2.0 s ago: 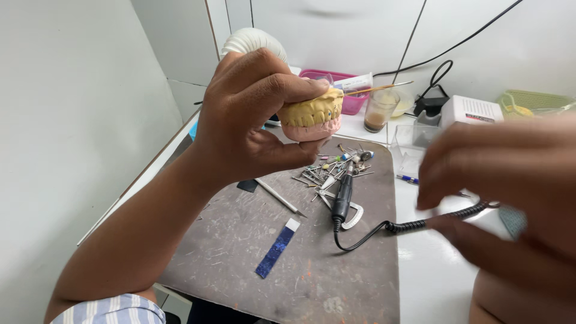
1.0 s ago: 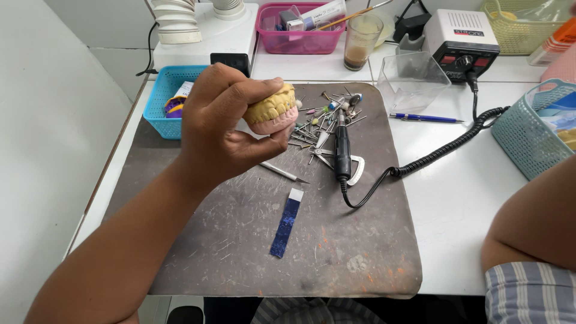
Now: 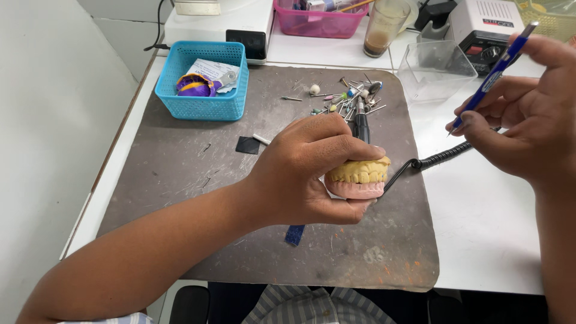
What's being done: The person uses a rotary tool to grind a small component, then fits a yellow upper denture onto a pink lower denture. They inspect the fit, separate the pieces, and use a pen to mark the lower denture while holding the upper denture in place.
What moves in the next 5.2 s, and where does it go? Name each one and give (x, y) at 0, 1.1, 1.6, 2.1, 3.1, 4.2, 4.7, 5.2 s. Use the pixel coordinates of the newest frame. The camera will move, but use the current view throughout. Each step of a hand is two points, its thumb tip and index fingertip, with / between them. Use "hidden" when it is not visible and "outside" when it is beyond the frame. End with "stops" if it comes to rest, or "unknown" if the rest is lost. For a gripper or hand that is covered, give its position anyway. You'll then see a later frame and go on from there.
yellow and pink dental model set: (357, 176) (363, 176) (369, 177) (367, 181) (370, 189) stops
blue mechanical pencil: (492, 78) (506, 105) (522, 134) (497, 199) (484, 234) stops
left hand: (366, 203)/(377, 161) (373, 202)/(381, 159) (378, 203)/(382, 162) (374, 206)/(383, 165) (380, 214)/(388, 169) stops
right hand: (474, 111)/(529, 47) (480, 127)/(473, 125) (529, 129)/(516, 116) (451, 202)/(462, 186) (418, 221)/(430, 205) (419, 219)/(432, 205) (405, 220)/(420, 200) (405, 222)/(426, 205)

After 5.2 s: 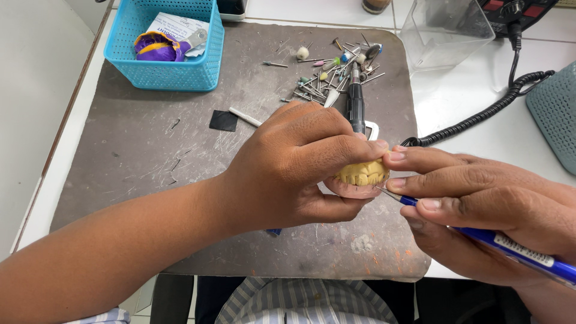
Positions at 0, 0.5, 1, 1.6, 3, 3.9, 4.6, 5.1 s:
blue mechanical pencil: (486, 236) (484, 241) (485, 242) (490, 235) (483, 231) (475, 246) (479, 240) (473, 248)
left hand: (372, 204)/(380, 155) (373, 204)/(380, 157) (373, 204)/(380, 157) (369, 204)/(382, 156) (366, 189)/(382, 147) (371, 192)/(379, 155) (370, 190)/(381, 153) (370, 196)/(382, 155)
right hand: (399, 214)/(424, 197) (396, 216)/(422, 200) (395, 216)/(418, 201) (409, 210)/(428, 194) (430, 211)/(415, 201) (417, 232)/(435, 210) (410, 227)/(414, 210) (410, 222)/(416, 204)

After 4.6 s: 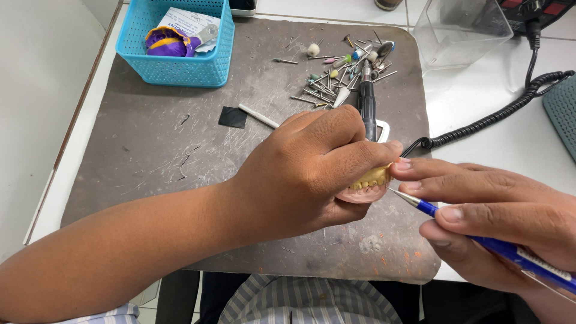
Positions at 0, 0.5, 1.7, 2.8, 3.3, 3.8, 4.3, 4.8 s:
yellow and pink dental model set: (367, 183) (368, 183) (367, 193) stops
blue mechanical pencil: (493, 244) (486, 252) (487, 247) (486, 249) stops
left hand: (381, 190)/(394, 153) (381, 196)/(395, 155) (381, 211)/(384, 170) (378, 213)/(379, 171) (378, 212)/(384, 169) stops
right hand: (421, 228)/(426, 212) (420, 224)/(428, 206) (413, 219)/(429, 206) (412, 221)/(428, 210) (403, 220)/(423, 208) (403, 219)/(420, 208) (403, 222)/(422, 209) (408, 216)/(425, 214)

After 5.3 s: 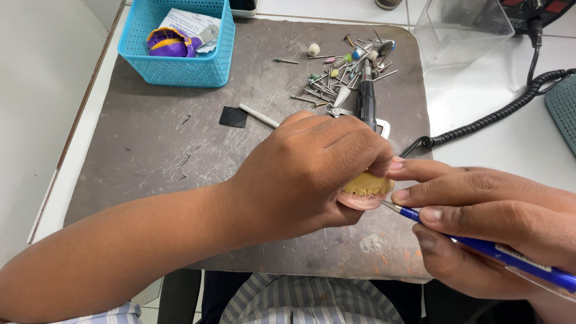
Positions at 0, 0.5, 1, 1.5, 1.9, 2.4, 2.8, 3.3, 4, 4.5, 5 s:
yellow and pink dental model set: (365, 189) (365, 186) (364, 187) (364, 187) (364, 187) (365, 188) (365, 188) (365, 188) (378, 170) (391, 167) (386, 169)
blue mechanical pencil: (486, 248) (474, 251) (471, 251) (472, 251) (471, 250) (471, 252) (470, 252) (471, 252) (528, 184) (540, 200) (525, 240)
left hand: (377, 210)/(385, 163) (377, 209)/(382, 166) (379, 208)/(381, 167) (374, 210)/(382, 168) (378, 210)/(380, 169) (375, 211)/(382, 170) (380, 211)/(384, 168) (379, 212)/(385, 168) (387, 211)/(407, 142) (385, 201)/(384, 140) (376, 202)/(348, 151)
right hand: (409, 218)/(427, 204) (394, 228)/(407, 204) (394, 230)/(402, 206) (392, 227)/(402, 206) (393, 227)/(403, 209) (392, 226)/(403, 213) (391, 226)/(404, 215) (395, 225)/(409, 215) (492, 178)/(497, 160) (505, 204)/(511, 170) (466, 227)/(488, 201)

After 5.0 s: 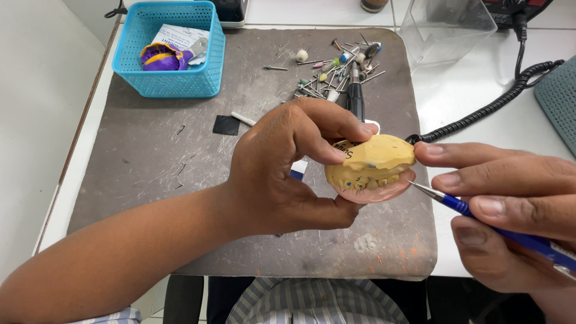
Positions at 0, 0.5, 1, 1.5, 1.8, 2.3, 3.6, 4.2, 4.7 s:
yellow and pink dental model set: (372, 169) (373, 170) (374, 173) (374, 173) (374, 173) (373, 174) (371, 179) stops
blue mechanical pencil: (508, 232) (503, 241) (503, 247) stops
left hand: (365, 202)/(332, 154) (367, 203)/(332, 160) (368, 204)/(331, 160) (370, 206)/(332, 163) (369, 206)/(332, 162) (371, 207)/(333, 161) (366, 210)/(334, 167) stops
right hand: (454, 222)/(471, 195) (437, 226)/(456, 199) (436, 227)/(449, 209) (436, 229)/(453, 208) (435, 229)/(451, 211) (440, 228)/(452, 208) (432, 226)/(454, 203) (430, 223)/(456, 201) (430, 228)/(454, 206)

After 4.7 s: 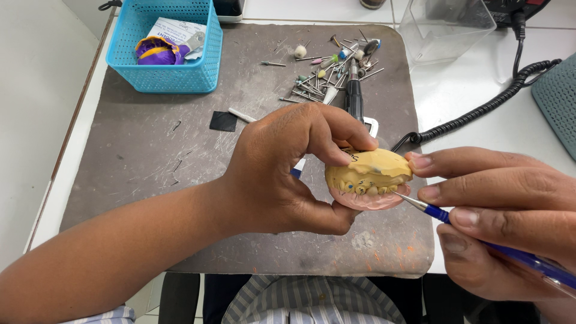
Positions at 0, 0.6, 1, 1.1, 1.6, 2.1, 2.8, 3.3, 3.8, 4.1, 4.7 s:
right hand: (428, 226)/(452, 204) (431, 232)/(456, 205) (429, 231)/(455, 205) (430, 228)/(456, 204) (434, 231)/(458, 210) (436, 232)/(459, 211) (445, 225)/(466, 204) (432, 226)/(451, 208) (429, 229)/(452, 208) (430, 227)/(452, 204) (424, 236)/(449, 207)

